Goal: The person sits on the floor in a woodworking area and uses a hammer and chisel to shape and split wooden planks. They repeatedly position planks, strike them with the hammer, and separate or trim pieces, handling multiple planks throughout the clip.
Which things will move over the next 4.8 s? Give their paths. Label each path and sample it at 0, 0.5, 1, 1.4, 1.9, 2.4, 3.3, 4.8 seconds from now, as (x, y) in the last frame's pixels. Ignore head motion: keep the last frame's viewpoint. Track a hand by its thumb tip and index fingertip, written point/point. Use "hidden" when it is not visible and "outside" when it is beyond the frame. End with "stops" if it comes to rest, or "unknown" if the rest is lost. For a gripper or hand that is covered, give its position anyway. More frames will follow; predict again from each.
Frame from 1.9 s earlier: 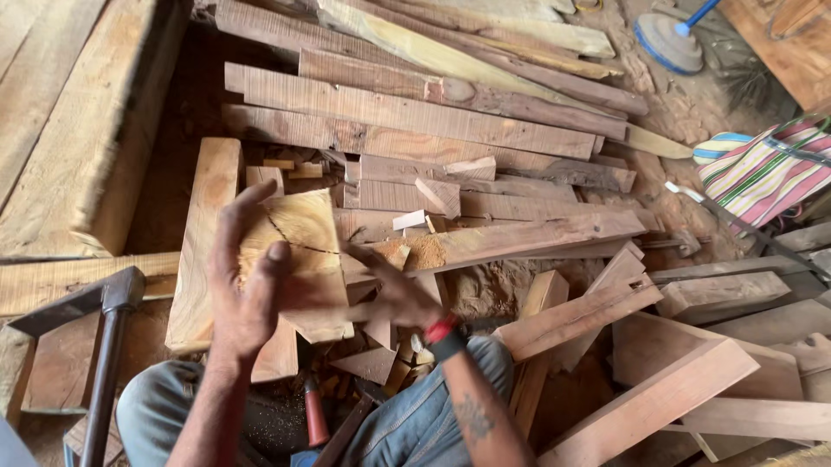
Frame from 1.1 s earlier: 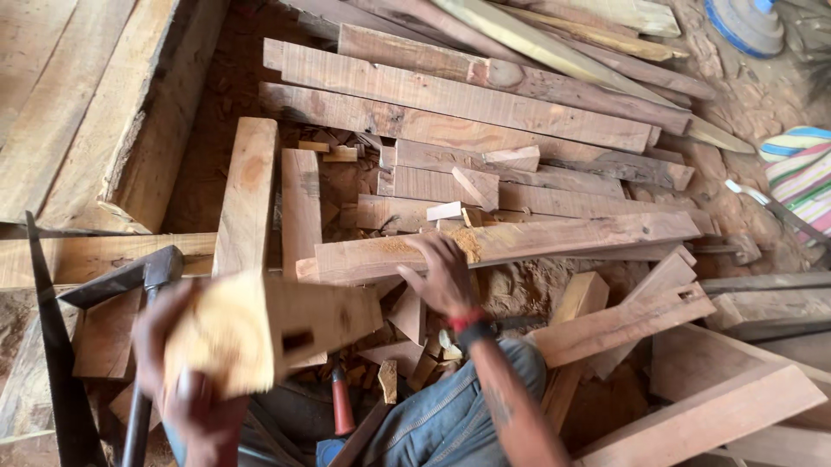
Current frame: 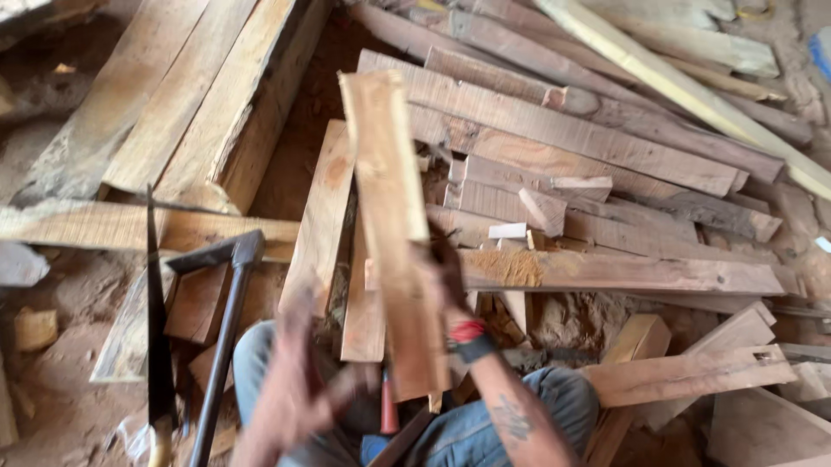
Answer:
thick square wooden post with mortise: (393, 233) (302, 242) (301, 207) (306, 196) (309, 199) (323, 198) (365, 261) (306, 284)
long reddish plank with tenon: (578, 272) (578, 272) (578, 272) (578, 272) (578, 272) (578, 272) (578, 272) (565, 258)
left hand: (368, 375)/(311, 287) (290, 365)/(255, 307) (286, 318)/(251, 260) (277, 277)/(259, 259) (277, 275)/(265, 263) (305, 273)/(269, 251) (317, 285)/(329, 283) (250, 257)/(237, 219)
right hand: (408, 255)/(412, 225) (317, 247)/(325, 235) (290, 327)/(308, 262) (283, 311)/(308, 253) (288, 315)/(306, 251) (350, 266)/(349, 254) (392, 338)/(405, 263) (410, 261)/(416, 232)

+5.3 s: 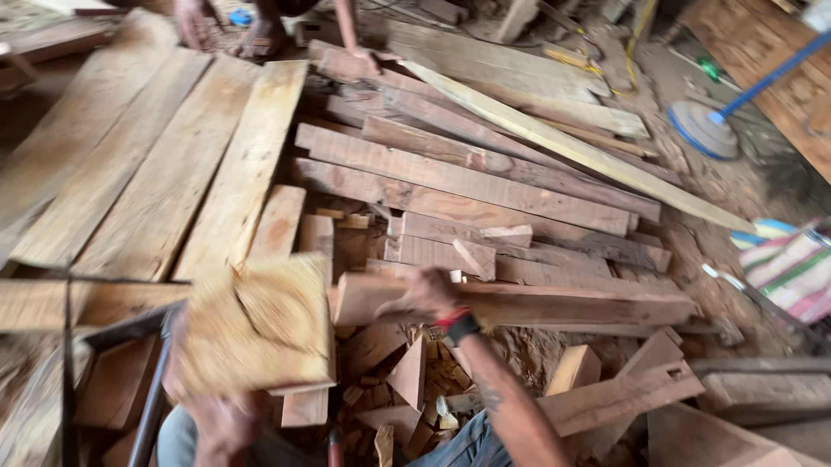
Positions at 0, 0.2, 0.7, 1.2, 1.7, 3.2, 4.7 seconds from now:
thick square wooden post with mortise: (257, 331) (239, 296) (344, 267) (331, 268) (330, 266) (332, 262) (339, 248)
long reddish plank with tenon: (513, 305) (526, 285) (547, 278) (540, 283) (536, 288) (514, 298) (510, 315)
metal adze hammer: (166, 344) (166, 344) (166, 344) (166, 344) (166, 344) (166, 344) (312, 276)
left hand: (230, 358)/(201, 308) (229, 333)/(188, 250) (351, 273)/(314, 191) (333, 280)/(287, 186) (337, 295)/(282, 191) (306, 347)/(269, 303) (292, 366)/(301, 347)
right hand: (379, 314)/(410, 291) (421, 283)/(455, 257) (470, 287)/(503, 234) (456, 289)/(487, 245) (447, 294)/(486, 249) (414, 293)/(438, 271) (377, 330)/(397, 295)

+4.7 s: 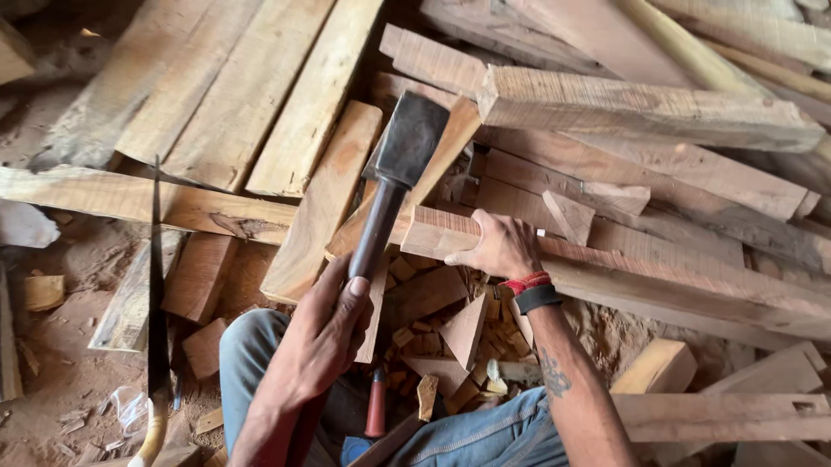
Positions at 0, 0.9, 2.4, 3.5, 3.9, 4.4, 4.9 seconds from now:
metal adze hammer: (390, 195) (386, 206) (384, 214) (386, 210) (384, 223) (392, 218) (376, 217)
left hand: (360, 286)/(371, 266) (365, 286)/(373, 272) (363, 280)/(366, 256) (358, 292)/(362, 265) (369, 290)/(374, 272) (377, 285)/(379, 259) (364, 283)/(371, 267)

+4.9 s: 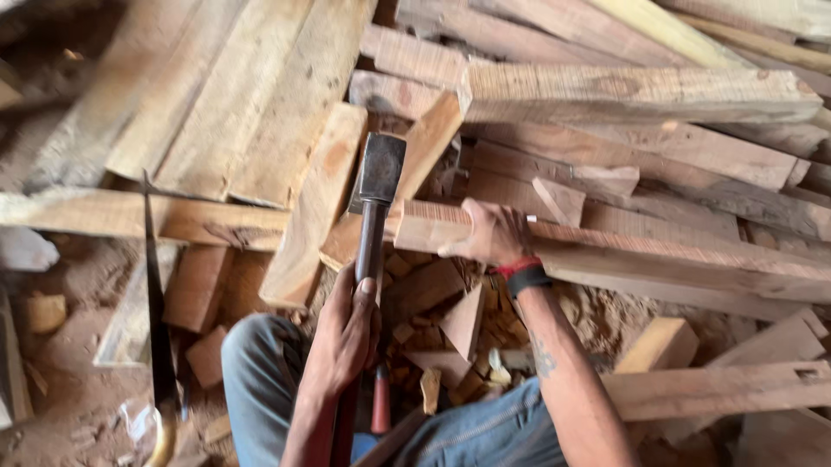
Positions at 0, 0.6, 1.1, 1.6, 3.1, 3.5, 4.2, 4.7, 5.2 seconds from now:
metal adze hammer: (373, 215) (370, 201) (373, 203) (370, 203) (394, 227) (388, 227) (378, 214) stops
left hand: (366, 282)/(372, 265) (362, 281)/(369, 261) (363, 284)/(375, 270) (363, 284)/(370, 262) (395, 292)/(386, 267) (389, 288)/(385, 267) (380, 286)/(374, 258) stops
right hand: (439, 250)/(465, 214) (441, 250)/(469, 219) (442, 251)/(467, 214) (443, 251)/(472, 217) (453, 247)/(485, 221) (446, 248)/(479, 224) (440, 250)/(466, 214) stops

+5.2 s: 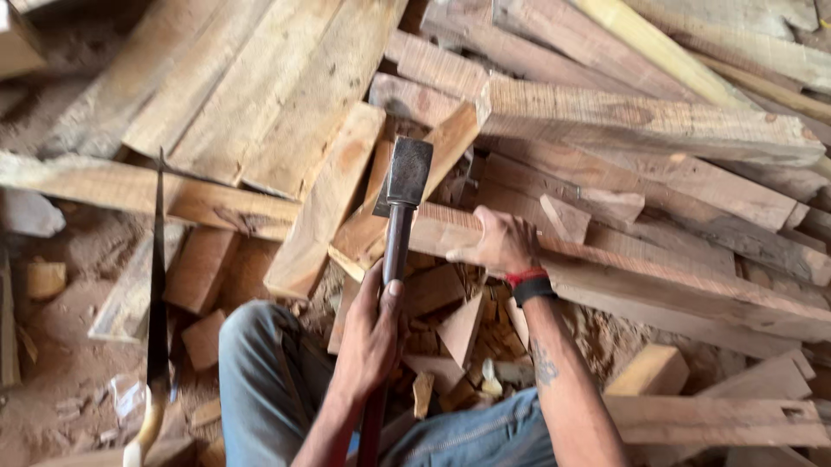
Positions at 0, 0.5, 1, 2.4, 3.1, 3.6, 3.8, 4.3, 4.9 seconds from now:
thick square wooden post with mortise: (409, 184) (409, 184) (409, 184) (409, 184) (409, 184) (430, 155) (399, 196) (388, 128) (414, 118)
long reddish plank with tenon: (604, 276) (605, 274) (602, 275) (583, 274) (610, 278) (620, 284) (610, 289) (668, 261) (656, 233)
metal adze hammer: (400, 221) (398, 211) (394, 213) (253, 217) (245, 236) stops
left hand: (396, 285)/(391, 259) (392, 279)/(388, 256) (381, 290)/(380, 265) (263, 260)/(246, 233) (366, 201)/(354, 179) (446, 192)/(418, 129) (427, 186)/(399, 128) (403, 181)/(342, 111) (385, 182)/(347, 138)
right hand: (448, 253)/(479, 226) (449, 252)/(482, 231) (445, 255)/(476, 226) (451, 245)/(486, 224) (452, 254)/(487, 230) (447, 262)/(482, 243) (455, 282)/(492, 255) (570, 226)/(618, 200) (535, 190)/(583, 145)

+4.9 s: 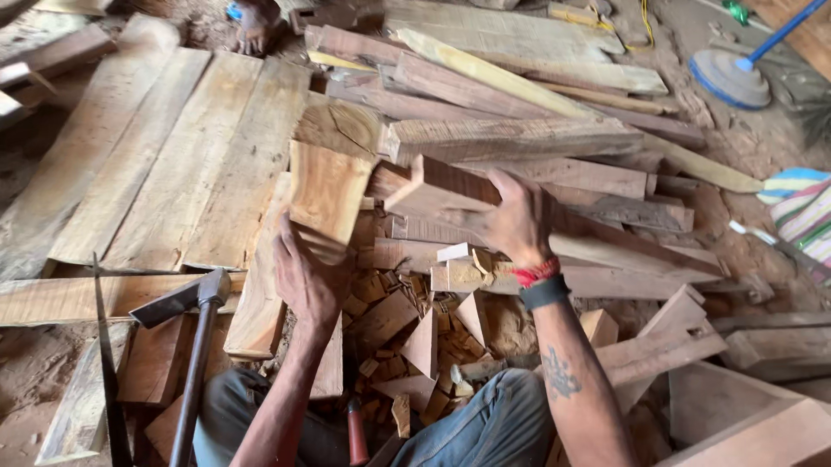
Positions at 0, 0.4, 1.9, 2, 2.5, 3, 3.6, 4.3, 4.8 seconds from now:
thick square wooden post with mortise: (330, 182) (321, 185) (370, 209) (361, 213) (375, 205) (377, 209) (388, 200) (382, 217) (353, 209)
long reddish plank with tenon: (545, 227) (546, 222) (569, 246) (563, 238) (572, 224) (577, 235) (584, 235) (583, 244) (578, 250)
metal adze hammer: (204, 324) (204, 324) (204, 324) (204, 324) (199, 330) (199, 303) (347, 242) (333, 261) (284, 273)
left hand: (322, 243)/(278, 212) (338, 252)/(281, 214) (358, 183)/(351, 108) (330, 202)/(306, 135) (213, 371)/(209, 391) (219, 329)/(218, 340) (351, 304)/(336, 272) (343, 322)/(326, 302) (294, 337)/(263, 331)
right hand: (447, 218)/(473, 175) (443, 214)/(466, 168) (465, 246)/(488, 206) (468, 233)/(495, 192) (495, 223)/(527, 177) (494, 232)/(524, 179) (494, 219)/(518, 185) (487, 238)/(514, 202) (470, 249)/(499, 210)

